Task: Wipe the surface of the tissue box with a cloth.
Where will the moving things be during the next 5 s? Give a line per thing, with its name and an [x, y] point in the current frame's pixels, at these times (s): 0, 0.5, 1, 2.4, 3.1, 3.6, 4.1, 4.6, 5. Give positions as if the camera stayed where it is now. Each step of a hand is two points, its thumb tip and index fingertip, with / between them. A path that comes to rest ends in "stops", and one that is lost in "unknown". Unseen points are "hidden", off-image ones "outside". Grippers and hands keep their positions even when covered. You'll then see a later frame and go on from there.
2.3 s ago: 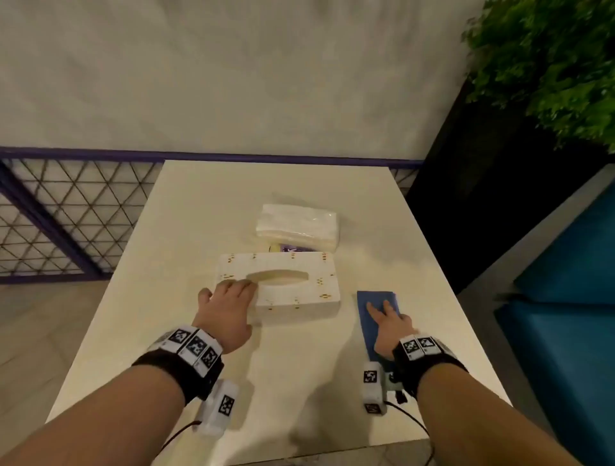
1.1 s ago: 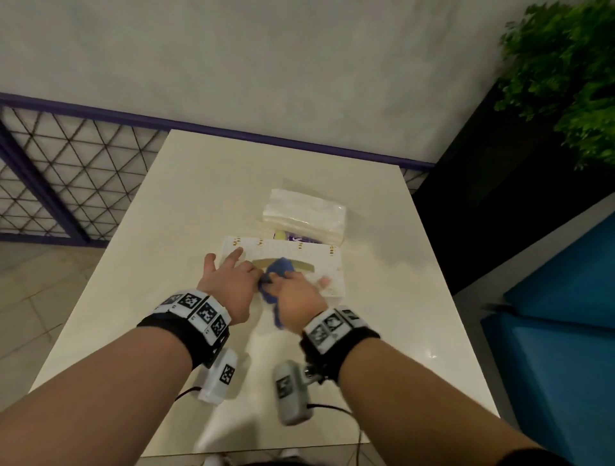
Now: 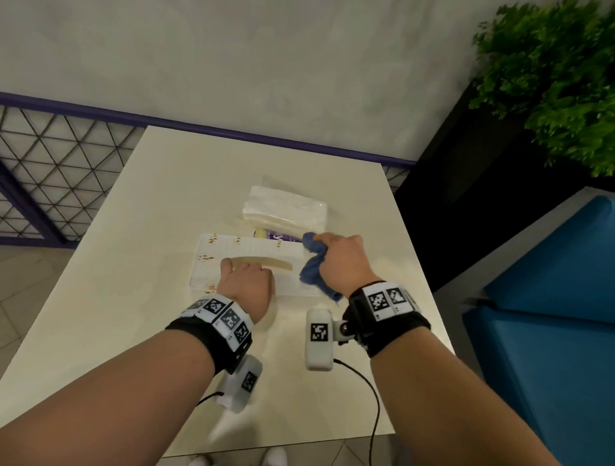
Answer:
white plastic tissue box: [259, 263] [259, 258] [261, 262] [280, 284] [260, 273] [258, 275] [261, 275] [273, 284] [279, 314]
blue cloth: [314, 266] [297, 276] [297, 286] [359, 300] [277, 250] [275, 251] [279, 265] [301, 318] [336, 259]
left hand: [255, 288]/[265, 280] [252, 280]/[263, 282] [259, 283]/[265, 283] [266, 289]/[276, 283] [269, 318]/[262, 293] [269, 322]/[263, 293] [275, 325]/[262, 293] [277, 334]/[264, 294] [250, 350]/[265, 298]
right hand: [326, 260]/[311, 252] [294, 283]/[294, 257] [299, 293]/[298, 263] [361, 285]/[349, 279] [273, 267]/[277, 240] [276, 266]/[276, 235] [285, 273]/[282, 248] [311, 326]/[298, 306] [344, 253]/[339, 244]

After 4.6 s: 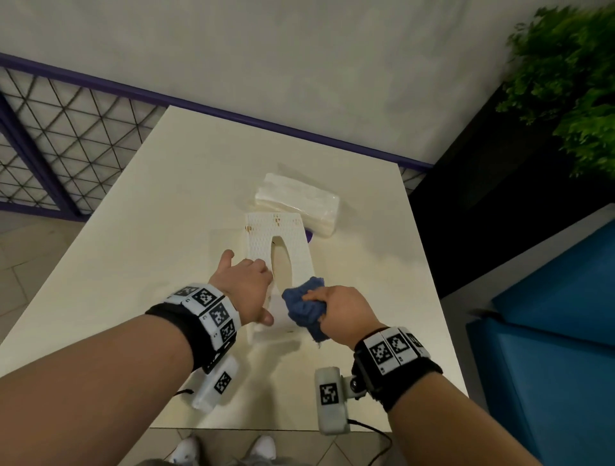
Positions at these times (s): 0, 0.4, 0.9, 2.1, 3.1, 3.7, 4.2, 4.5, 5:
white plastic tissue box: [280, 269] [283, 299] [281, 295] [287, 294] [277, 290] [283, 298] [280, 293] [279, 292] [273, 299]
blue cloth: [305, 306] [345, 249] [312, 263] [295, 315] [310, 248] [284, 261] [316, 253] [317, 251] [283, 269]
left hand: [279, 318]/[270, 279] [252, 332]/[270, 282] [253, 331]/[268, 286] [245, 314]/[271, 280] [257, 322]/[255, 272] [260, 319]/[257, 269] [256, 320]/[234, 279] [253, 320]/[234, 276] [253, 320]/[228, 265]
right hand: [315, 314]/[302, 294] [354, 244]/[350, 235] [304, 274]/[324, 256] [299, 305]/[295, 298] [312, 264]/[324, 236] [283, 291]/[289, 261] [319, 261]/[322, 242] [322, 256]/[324, 239] [288, 262]/[276, 258]

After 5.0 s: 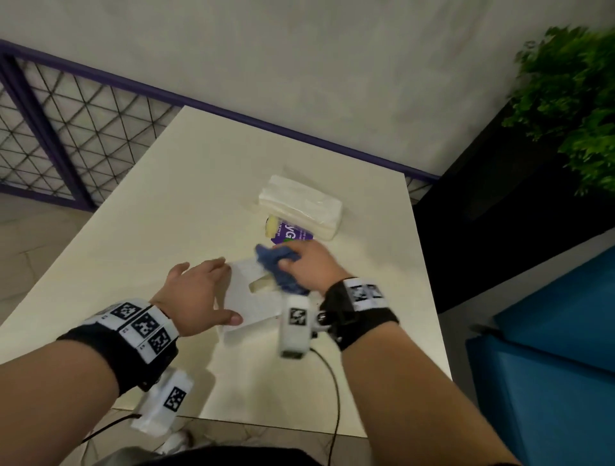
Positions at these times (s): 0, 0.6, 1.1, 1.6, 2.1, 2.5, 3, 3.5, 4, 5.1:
white plastic tissue box: [267, 296] [289, 280] [291, 280] [291, 280] [271, 289] [271, 287] [268, 289] [268, 300] [288, 287] [294, 254]
blue cloth: [279, 266] [243, 273] [254, 281] [255, 287] [289, 273] [313, 251] [318, 249] [294, 276] [335, 303] [355, 222]
left hand: [246, 314]/[227, 259] [241, 321]/[225, 275] [242, 319]/[224, 271] [242, 321]/[222, 278] [243, 320]/[220, 275] [242, 323]/[218, 282] [241, 322]/[217, 280] [282, 260]/[270, 270] [271, 294]/[266, 292] [291, 232]/[307, 219]
right hand: [284, 260]/[273, 255] [230, 303]/[226, 271] [254, 295]/[245, 270] [255, 305]/[243, 281] [282, 288]/[281, 264] [292, 263]/[300, 241] [298, 263]/[304, 241] [309, 255]/[296, 253] [352, 300]/[341, 290] [336, 221]/[355, 198]

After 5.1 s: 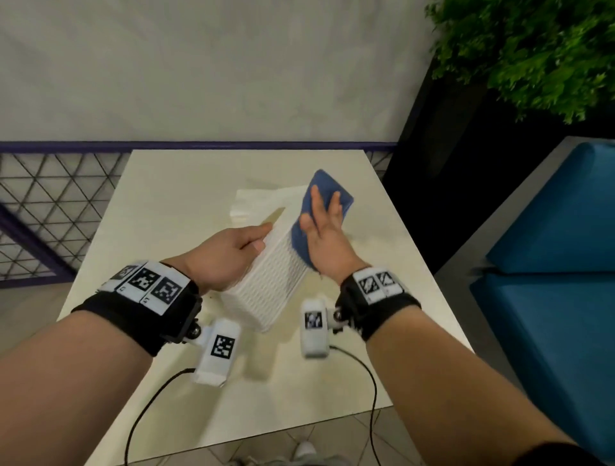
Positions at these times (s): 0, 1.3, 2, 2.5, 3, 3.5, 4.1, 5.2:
white plastic tissue box: [272, 259] [265, 269] [206, 248] [225, 242] [232, 245] [255, 254] [236, 239] [254, 262]
blue cloth: [320, 211] [321, 232] [279, 269] [270, 240] [264, 228] [309, 255] [271, 270] [309, 236]
left hand: [262, 239]/[274, 223] [251, 268]/[266, 240] [279, 289]/[266, 236] [267, 272]/[255, 226] [260, 273]/[248, 233] [240, 286]/[233, 234] [214, 273]/[211, 232] [235, 296]/[215, 250]
right hand: [302, 216]/[314, 189] [322, 194]/[321, 186] [282, 241]/[299, 222] [275, 216]/[280, 199] [257, 232]/[267, 203] [299, 220]/[290, 236] [285, 231]/[282, 241] [311, 211]/[323, 210]

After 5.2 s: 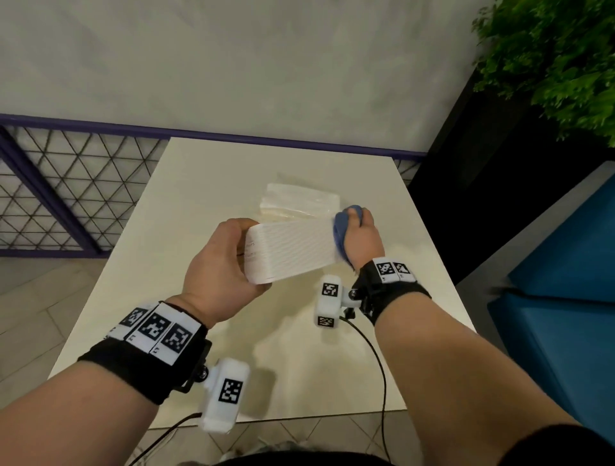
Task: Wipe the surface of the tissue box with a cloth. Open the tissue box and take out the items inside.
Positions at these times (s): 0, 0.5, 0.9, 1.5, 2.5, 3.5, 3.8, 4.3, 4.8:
white plastic tissue box: [292, 249] [285, 248] [282, 248] [292, 246] [253, 246] [255, 270] [270, 272] [261, 268] [250, 255]
blue cloth: [343, 232] [332, 227] [337, 225] [328, 243] [299, 228] [370, 299] stops
left hand: [270, 280]/[258, 233] [267, 275]/[257, 229] [263, 276]/[254, 227] [278, 290]/[268, 208] [259, 269]/[259, 222] [274, 303]/[290, 267] [277, 325]/[296, 289] [266, 325]/[253, 324] [255, 272]/[259, 258]
right hand: [347, 208]/[355, 209] [323, 215]/[323, 207] [332, 215]/[337, 208] [334, 233]/[334, 242] [294, 190]/[298, 194] [359, 295]/[368, 281] [343, 282]/[341, 255] [259, 298]/[261, 263] [242, 276]/[245, 229]

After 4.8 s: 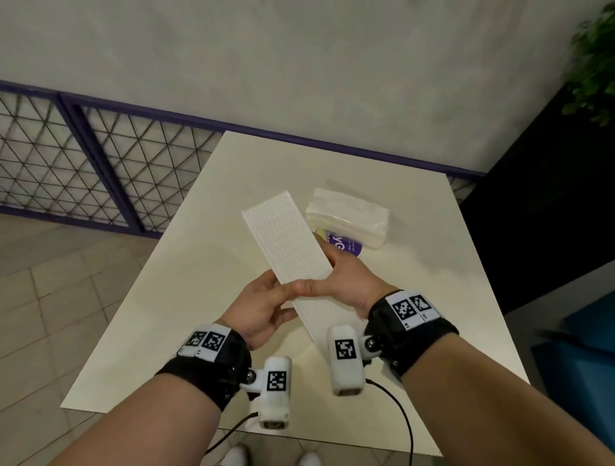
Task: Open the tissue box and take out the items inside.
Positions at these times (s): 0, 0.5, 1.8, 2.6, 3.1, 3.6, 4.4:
white plastic tissue box: [300, 264] [301, 271] [297, 286] [302, 278] [302, 283] [309, 290] [299, 288]
left hand: [303, 283]/[306, 267] [312, 289]/[313, 275] [301, 327]/[309, 307] [300, 308]/[301, 298] [306, 312]/[298, 298] [311, 304]/[304, 297] [323, 304]/[318, 292]
right hand: [291, 286]/[297, 236] [302, 295]/[295, 254] [305, 328]/[295, 252] [294, 309]/[308, 256] [309, 319]/[310, 268] [301, 323]/[302, 257] [301, 332]/[297, 257]

